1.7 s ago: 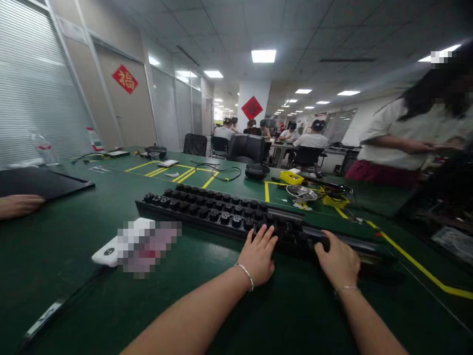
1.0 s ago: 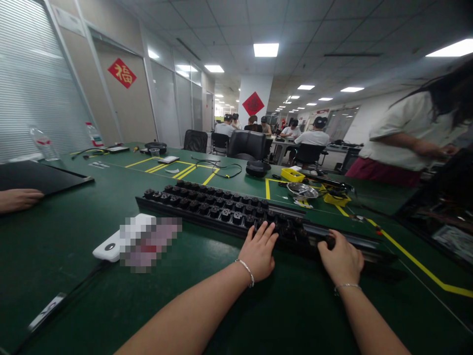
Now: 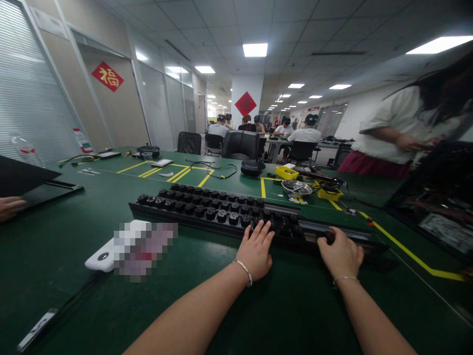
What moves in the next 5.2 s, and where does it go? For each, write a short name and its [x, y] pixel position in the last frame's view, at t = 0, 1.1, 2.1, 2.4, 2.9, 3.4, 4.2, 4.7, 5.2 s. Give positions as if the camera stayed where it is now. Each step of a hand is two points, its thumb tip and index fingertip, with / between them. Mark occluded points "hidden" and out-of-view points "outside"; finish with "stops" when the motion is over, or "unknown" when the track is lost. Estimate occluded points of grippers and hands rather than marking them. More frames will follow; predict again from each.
small black plastic roller module: [330, 237] [329, 237] [328, 236] [330, 237] [334, 239] [339, 240] [378, 251] [391, 252] [398, 256]
right hand: [324, 237]/[330, 230] [324, 238]/[329, 229] [323, 238]/[329, 229] [325, 238]/[330, 230] [327, 239]/[333, 231] [332, 241]/[338, 234] [367, 248]/[375, 244] [380, 251]/[384, 246] [388, 252]/[390, 248]

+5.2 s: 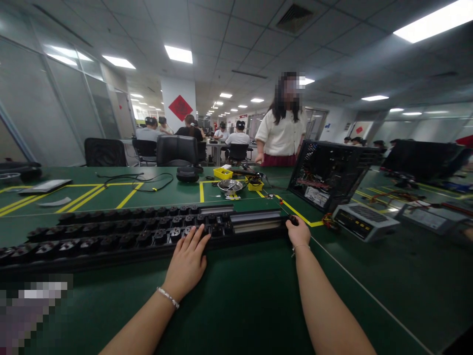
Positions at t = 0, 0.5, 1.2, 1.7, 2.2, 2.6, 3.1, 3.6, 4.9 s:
small black plastic roller module: [293, 222] [319, 226] [345, 253] stops
small black plastic roller module: [227, 227] [227, 227] [227, 227] [232, 224] [261, 222] [285, 219] [293, 219] [314, 227] hidden
right hand: [289, 221]/[291, 217] [312, 225]/[317, 223] [274, 226]/[273, 214] [230, 228]/[229, 222] [259, 224]/[259, 219] [280, 221]/[284, 216] [289, 220]/[291, 215] [310, 228]/[313, 224] [309, 230]/[314, 221]

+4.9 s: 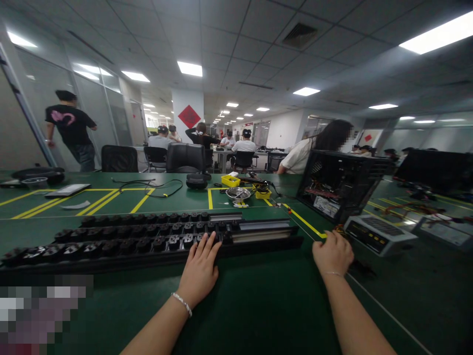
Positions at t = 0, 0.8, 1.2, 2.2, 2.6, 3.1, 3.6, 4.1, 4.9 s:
small black plastic roller module: [226, 237] [231, 237] [234, 237] [237, 235] [238, 236] [238, 235] [239, 236] [244, 234] [246, 234]
right hand: [321, 241]/[325, 232] [228, 238]/[229, 231] [233, 237]/[233, 231] [236, 237]/[236, 232] [237, 237]/[237, 232] [238, 237]/[238, 232] [238, 237]/[238, 231] [242, 237]/[245, 226] [243, 237]/[251, 227]

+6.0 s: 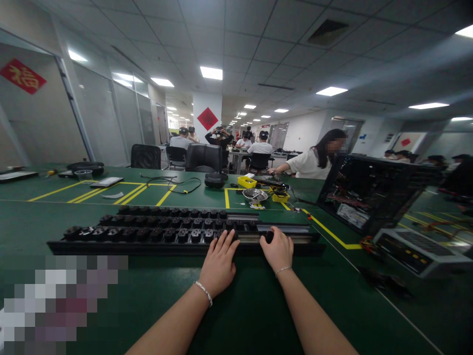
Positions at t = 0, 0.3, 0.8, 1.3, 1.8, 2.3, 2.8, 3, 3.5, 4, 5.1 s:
small black plastic roller module: [268, 237] [269, 236] [272, 235] [275, 236] [276, 235] [278, 236] [281, 236] [281, 236] [283, 236] stops
right hand: [265, 237]/[271, 228] [266, 238]/[273, 228] [269, 238]/[276, 228] [272, 238]/[278, 228] [272, 237]/[283, 228] [274, 237]/[283, 228] [276, 237]/[285, 229] [278, 237]/[285, 228] [279, 237]/[287, 228] stops

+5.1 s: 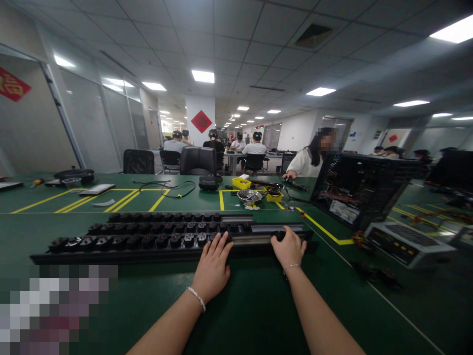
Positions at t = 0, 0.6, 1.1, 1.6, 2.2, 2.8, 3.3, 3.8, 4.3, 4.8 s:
small black plastic roller module: [280, 236] [280, 236] [284, 235] [285, 237] [286, 236] [289, 236] [292, 236] [294, 235] [298, 236] [302, 236]
right hand: [276, 237]/[283, 228] [277, 238]/[284, 228] [281, 238]/[288, 229] [282, 237]/[289, 229] [283, 237]/[289, 228] [286, 237]/[293, 228] [288, 236]/[296, 229] [291, 236]/[299, 229] [293, 236]/[302, 230] [296, 235]/[306, 231]

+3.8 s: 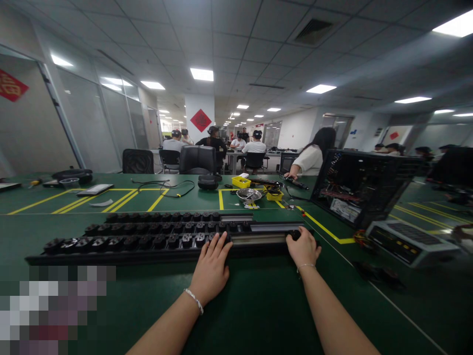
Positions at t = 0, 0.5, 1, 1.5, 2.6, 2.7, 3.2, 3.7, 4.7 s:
small black plastic roller module: [295, 235] [298, 235] [303, 236] [305, 235] [309, 235] [310, 236] [312, 236] [315, 236] [332, 239]
right hand: [291, 236]/[299, 228] [294, 235]/[303, 229] [296, 235]/[307, 230] [298, 235]/[309, 230] [301, 234]/[312, 232] [302, 234]/[312, 233] [304, 234]/[314, 234] [307, 233]/[315, 235] [321, 235]/[331, 238]

